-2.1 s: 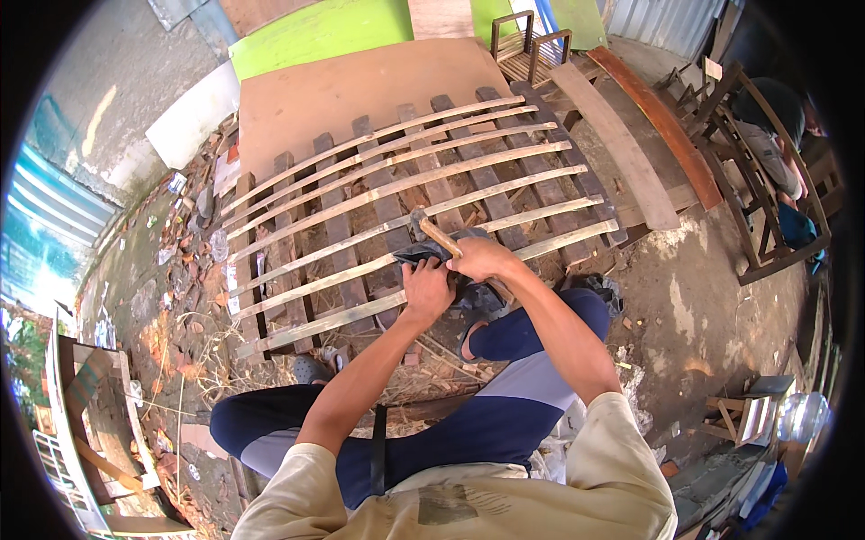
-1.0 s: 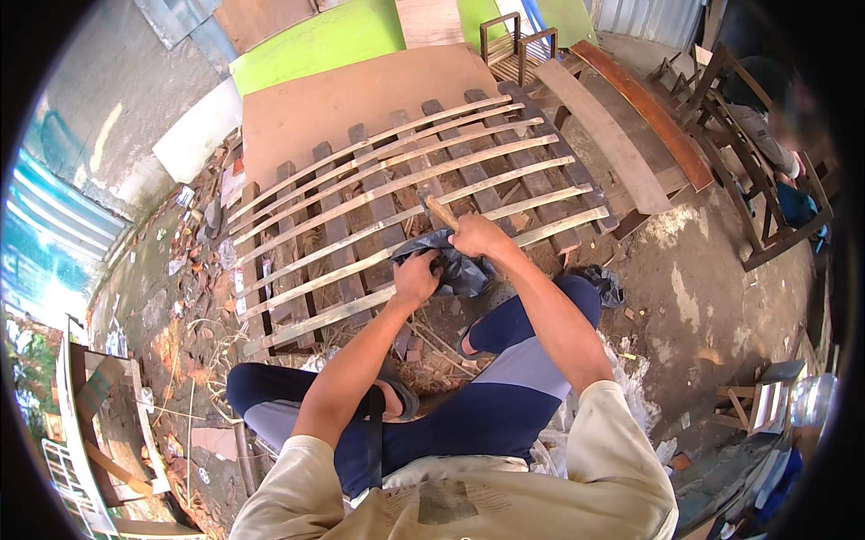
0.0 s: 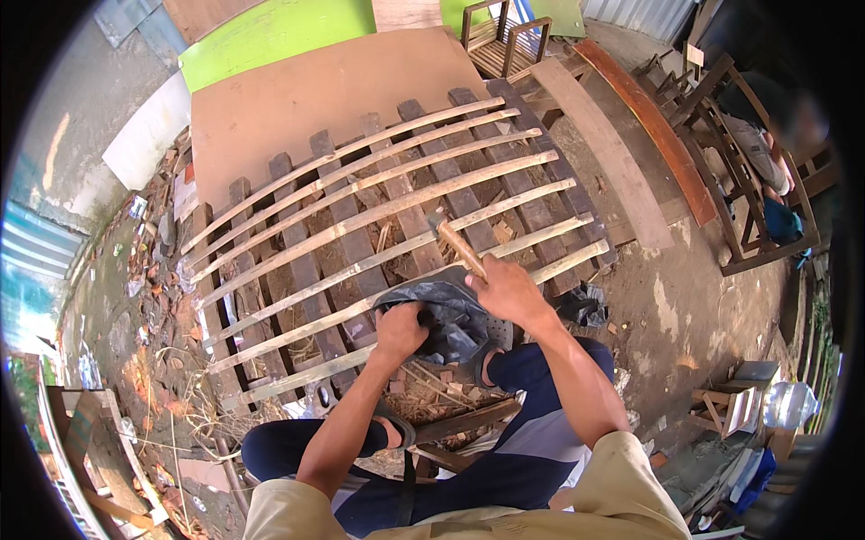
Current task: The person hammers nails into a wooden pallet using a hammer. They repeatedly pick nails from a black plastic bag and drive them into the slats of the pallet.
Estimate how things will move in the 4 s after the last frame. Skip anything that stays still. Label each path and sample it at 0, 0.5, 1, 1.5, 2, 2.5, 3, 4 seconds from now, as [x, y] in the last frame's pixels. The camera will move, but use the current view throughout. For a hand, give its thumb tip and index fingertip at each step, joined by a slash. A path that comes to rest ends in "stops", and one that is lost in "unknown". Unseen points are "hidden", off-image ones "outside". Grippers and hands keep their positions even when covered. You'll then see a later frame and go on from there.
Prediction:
claw hammer with wooden handle: [461, 248] [506, 244] [498, 248] [505, 285] [503, 297] [455, 326] [458, 304] [448, 303]
black plastic bag: [443, 315] [430, 297] [430, 297] [430, 297] [444, 356] [439, 346] [440, 341] [433, 344]
left hand: [427, 322]/[424, 313] [376, 319]/[363, 314] [401, 327]/[376, 324] [406, 368]/[382, 363] [402, 358]/[396, 357] [419, 359]/[421, 334] [434, 361]/[433, 343] [427, 353]/[421, 348]
right hand: [470, 282]/[488, 276] [502, 259]/[517, 253] [501, 262]/[514, 256] [509, 306]/[523, 299] [504, 318]/[521, 316] [446, 345]/[466, 349] [452, 323]/[473, 331] [443, 321]/[463, 323]

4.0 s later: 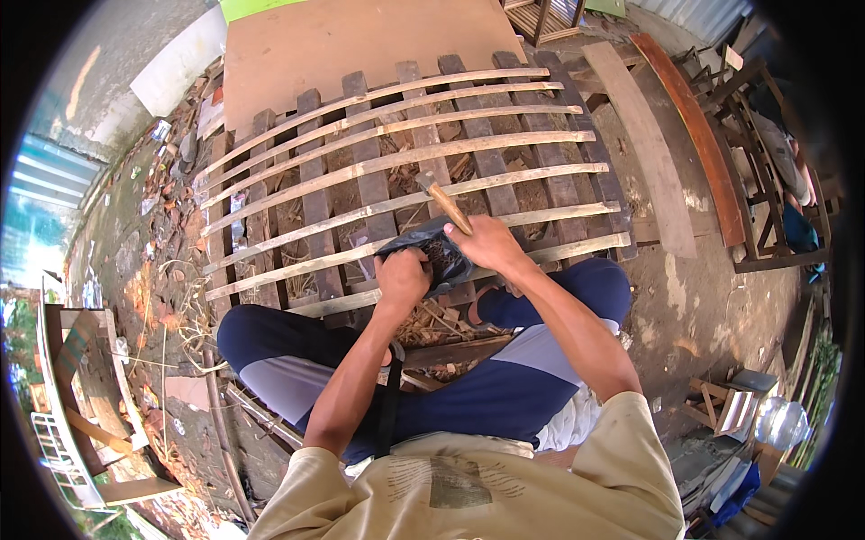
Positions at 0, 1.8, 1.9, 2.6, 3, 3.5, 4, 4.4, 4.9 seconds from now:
claw hammer with wooden handle: [453, 212] [550, 140] [548, 139] [554, 140] [577, 134] [578, 134] [592, 145] [590, 144] [584, 114]
long pale wooden slat: [368, 115] [391, 114] [394, 112] [399, 105] [411, 100] [411, 100] [410, 102] [406, 99] [415, 97]
left hand: [426, 266]/[421, 262] [472, 106]/[480, 97] [472, 106]/[481, 98] [478, 102]/[488, 93] [544, 131]/[541, 127] [562, 143]/[562, 149] [496, 101]/[493, 100] [494, 95]/[491, 93] [499, 90]/[496, 88]
right hand: [446, 227]/[466, 237] [548, 158]/[549, 159] [546, 159]/[548, 159] [550, 158]/[551, 158] [564, 149]/[567, 150] [559, 151]/[570, 156] [573, 157]/[583, 165] [572, 157]/[580, 166] [568, 121]/[577, 129]

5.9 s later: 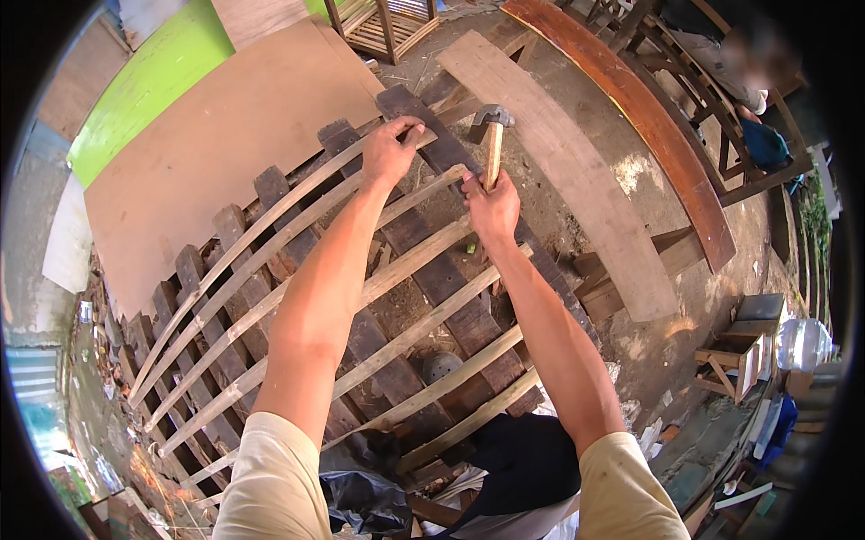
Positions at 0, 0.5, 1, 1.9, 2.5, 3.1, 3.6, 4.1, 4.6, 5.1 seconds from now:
claw hammer with wooden handle: [493, 157] [488, 156] [468, 123] [452, 121] [452, 127] [450, 110] [454, 94] [428, 102] [472, 106] [471, 124]
long pale wooden slat: [264, 252] [265, 253] [262, 254] [262, 254] [267, 252] [245, 269] stops
left hand: [421, 127]/[417, 124] [420, 130]/[419, 125] [422, 130]/[421, 128] [418, 132]/[417, 127] [422, 136]/[422, 129] [358, 156]/[340, 138] [363, 157]/[343, 138] [364, 158]/[345, 139] [379, 157]/[349, 139] unknown
right hand: [467, 173]/[479, 186] [462, 177]/[478, 186] [457, 135]/[475, 136] [447, 139]/[462, 130] [451, 145]/[463, 134] [448, 128]/[465, 121] [447, 113]/[462, 98] [436, 128]/[447, 113] [454, 115]/[465, 118] [455, 129]/[462, 142]

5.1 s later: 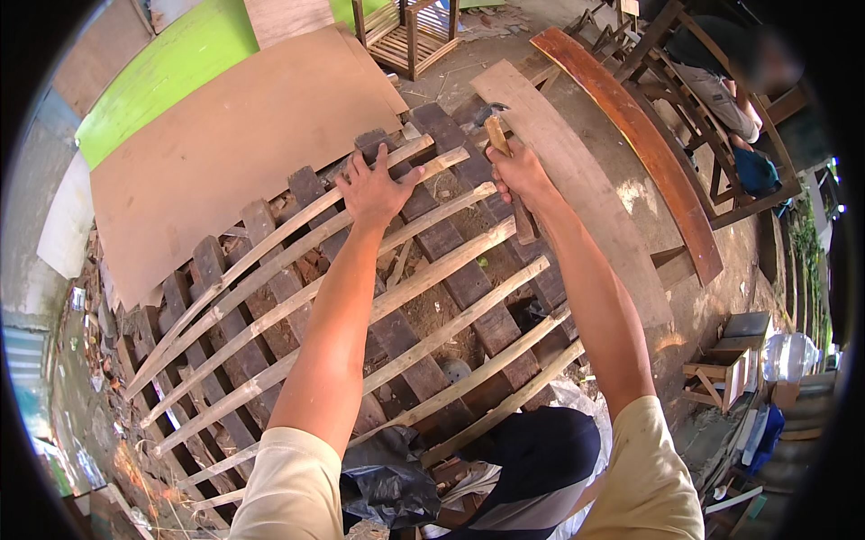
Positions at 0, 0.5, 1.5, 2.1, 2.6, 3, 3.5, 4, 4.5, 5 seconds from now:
claw hammer with wooden handle: [501, 146] [499, 152] [495, 108] [490, 123] [507, 106] [491, 162] [493, 196] [390, 431] [385, 423] [388, 409]
black plastic bag: [388, 477] [388, 477] [388, 477] [388, 477] [388, 477] [388, 477] [388, 477] [388, 477] [376, 454] [379, 447]
long pale wooden slat: [273, 266] [274, 264] [278, 259] [278, 264] [272, 264] [269, 264] [242, 279] stops
right hand: [488, 149]/[491, 161] [487, 152]/[492, 165] [487, 120]/[495, 119] [485, 138]/[497, 138] [485, 130]/[499, 136] [487, 156]/[501, 164] [490, 214]/[501, 226] [373, 464]/[386, 443] [387, 459]/[397, 432] [394, 441]/[405, 418]

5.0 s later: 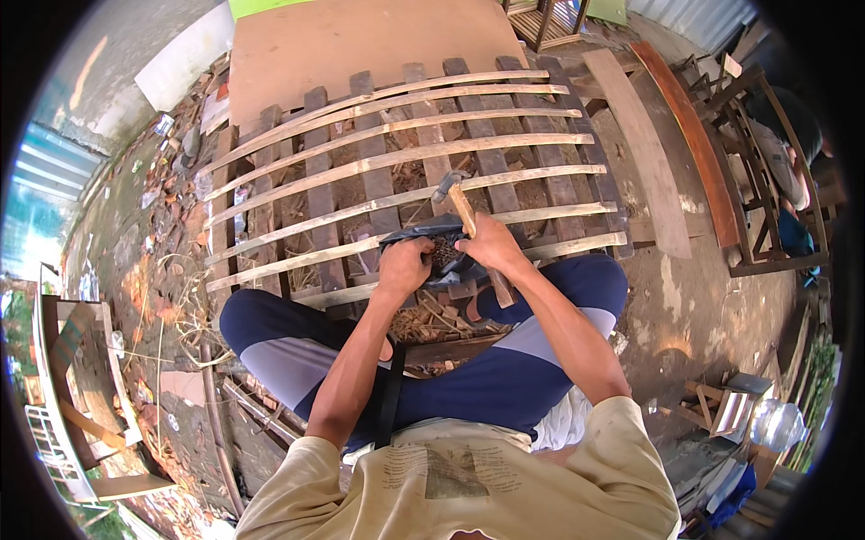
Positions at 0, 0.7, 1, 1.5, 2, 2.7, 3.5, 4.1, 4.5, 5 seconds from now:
claw hammer with wooden handle: [465, 216] [470, 216] [470, 213] [471, 215] [480, 197] [459, 202] [479, 192] [519, 172] [520, 177] [520, 145]
left hand: [427, 259]/[431, 248] [441, 260]/[442, 253] [441, 259]/[443, 253] [436, 252]/[435, 248] [435, 247]/[433, 245] [432, 227]/[433, 229] [448, 224]/[448, 228] [471, 162]/[469, 157] [467, 89]/[462, 91] [466, 93]/[462, 92]
right hand: [457, 246]/[472, 233] [459, 242]/[475, 231] [460, 242]/[479, 231] [460, 242]/[479, 234] [461, 228]/[484, 221] [451, 236]/[465, 225] [459, 222]/[473, 212] [492, 188]/[503, 190] [496, 193]/[510, 200] [505, 157]/[515, 167]

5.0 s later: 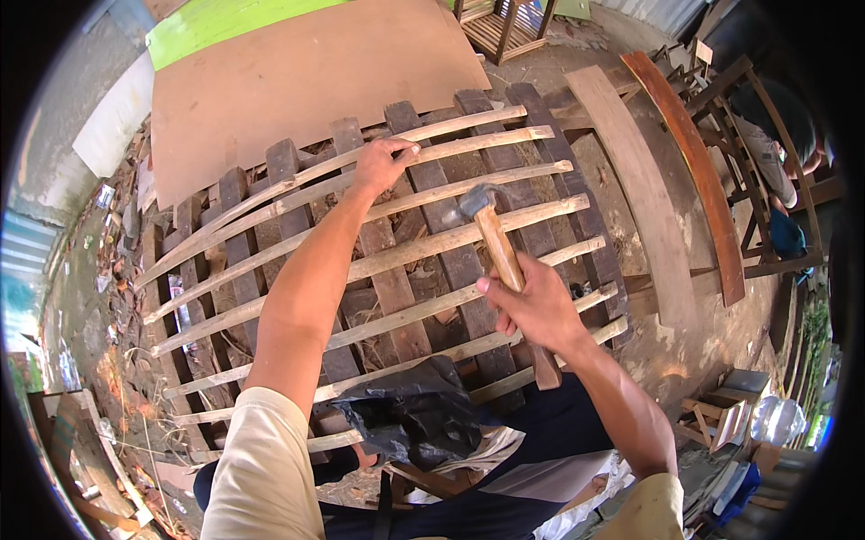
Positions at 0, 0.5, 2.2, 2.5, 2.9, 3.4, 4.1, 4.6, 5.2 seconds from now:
claw hammer with wooden handle: [501, 256] [459, 147] [461, 109] [452, 161] [428, 145] [441, 151] [457, 152] [447, 148] [437, 144]
left hand: [420, 152]/[414, 149] [423, 154]/[421, 150] [395, 190]/[379, 156] unknown
right hand: [482, 283]/[495, 286] [449, 163]/[468, 171] [454, 128]/[472, 132] [452, 168]/[469, 168] [438, 166]/[454, 160] [447, 174]/[463, 167] [442, 169]/[459, 167] [443, 167]/[461, 170] [433, 159]/[452, 163]

